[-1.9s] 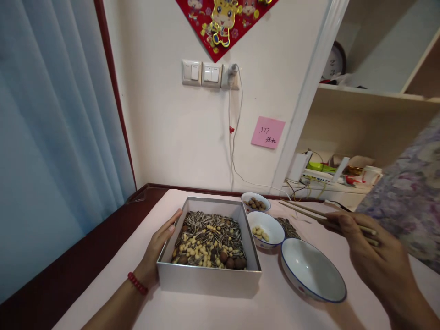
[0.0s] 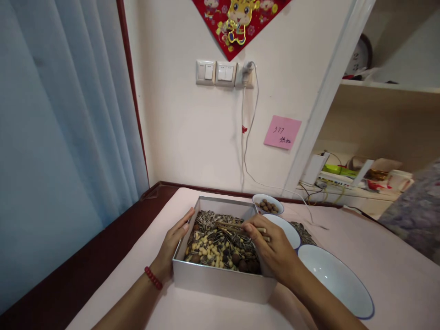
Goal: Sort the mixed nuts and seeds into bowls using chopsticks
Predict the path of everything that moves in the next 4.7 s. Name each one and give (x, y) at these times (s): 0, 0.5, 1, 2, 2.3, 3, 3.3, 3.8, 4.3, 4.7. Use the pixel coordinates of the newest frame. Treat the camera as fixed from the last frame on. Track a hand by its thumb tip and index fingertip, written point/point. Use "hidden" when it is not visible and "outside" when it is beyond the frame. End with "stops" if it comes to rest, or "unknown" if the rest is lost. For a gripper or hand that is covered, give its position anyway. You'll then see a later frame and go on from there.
pair of wooden chopsticks: (241, 228) (243, 227) (347, 226) (254, 230) (255, 230) (353, 233) (321, 229) (249, 226) (261, 231) (350, 230)
right hand: (247, 224)/(244, 235) (254, 223)/(252, 236) (371, 225)/(355, 226) (259, 224)/(259, 236) (260, 225)/(259, 237) (374, 231)/(359, 232) (338, 227)/(322, 226) (253, 220)/(252, 230) (270, 227)/(266, 237) (370, 234)/(354, 234)

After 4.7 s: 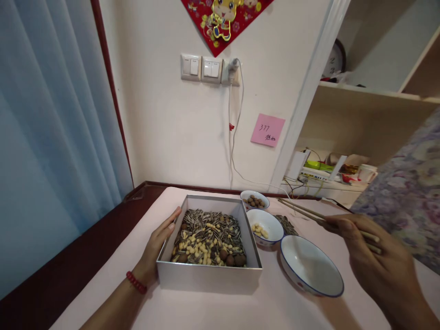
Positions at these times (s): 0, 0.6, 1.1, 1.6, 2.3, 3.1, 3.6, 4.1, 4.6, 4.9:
pair of wooden chopsticks: (323, 220) (263, 228) (239, 224) (269, 222) (293, 226) (249, 230) (295, 225) (294, 223) (240, 228) (250, 219)
right hand: (339, 222)/(327, 223) (279, 224)/(269, 230) (245, 218)/(243, 228) (288, 220)/(277, 224) (308, 224)/(296, 226) (254, 228)/(253, 239) (309, 231)/(298, 230) (308, 226)/(297, 224) (244, 225)/(242, 238) (254, 213)/(251, 225)

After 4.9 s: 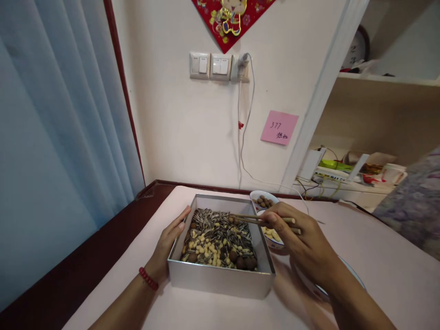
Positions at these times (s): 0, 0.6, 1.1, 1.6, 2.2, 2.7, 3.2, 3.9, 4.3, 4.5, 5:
pair of wooden chopsticks: (263, 221) (255, 231) (293, 217) (342, 200) (271, 225) (264, 225) (334, 208) (283, 231) (269, 231) (269, 229) (319, 215)
right hand: (268, 215)/(264, 227) (257, 222)/(260, 240) (305, 211)/(295, 223) (355, 193)/(341, 199) (274, 214)/(276, 232) (268, 213)/(273, 232) (348, 200)/(334, 206) (287, 221)/(287, 239) (270, 215)/(273, 234) (272, 214)/(274, 233) (332, 205)/(318, 213)

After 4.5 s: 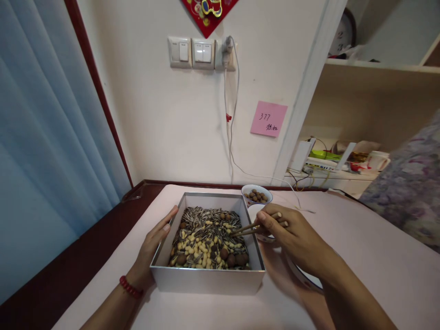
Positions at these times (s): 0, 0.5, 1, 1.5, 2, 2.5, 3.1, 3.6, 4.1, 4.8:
pair of wooden chopsticks: (256, 227) (306, 211) (311, 214) (256, 234) (271, 231) (348, 201) (257, 235) (255, 234) (274, 231) (257, 232)
right hand: (258, 212)/(261, 231) (318, 200)/(305, 208) (326, 203)/(311, 214) (251, 221)/(263, 242) (273, 220)/(276, 242) (356, 194)/(344, 197) (261, 226)/(265, 244) (256, 222)/(262, 241) (278, 223)/(278, 240) (257, 218)/(263, 238)

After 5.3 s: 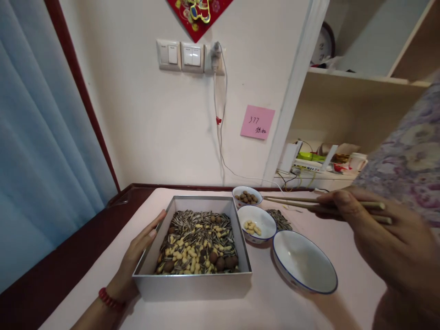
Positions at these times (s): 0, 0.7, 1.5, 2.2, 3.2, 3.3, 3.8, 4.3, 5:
pair of wooden chopsticks: (321, 205) (246, 228) (245, 227) (248, 225) (253, 224) (249, 227) (243, 227) (253, 222) (285, 204)
right hand: (330, 193)/(318, 198) (245, 216)/(250, 233) (243, 217)/(249, 235) (247, 215)/(253, 234) (257, 215)/(258, 233) (249, 217)/(253, 235) (242, 215)/(250, 233) (258, 214)/(258, 231) (294, 201)/(285, 205)

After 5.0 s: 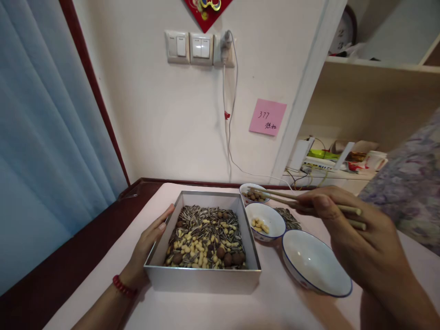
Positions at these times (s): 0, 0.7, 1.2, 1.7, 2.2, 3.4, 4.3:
pair of wooden chopsticks: (301, 203) (246, 225) (270, 216) (326, 198) (243, 227) (326, 197) (243, 230)
right hand: (312, 199)/(300, 203) (244, 217)/(249, 232) (279, 210)/(274, 223) (329, 189)/(322, 195) (251, 222)/(247, 234) (332, 187)/(324, 193) (247, 219)/(249, 237)

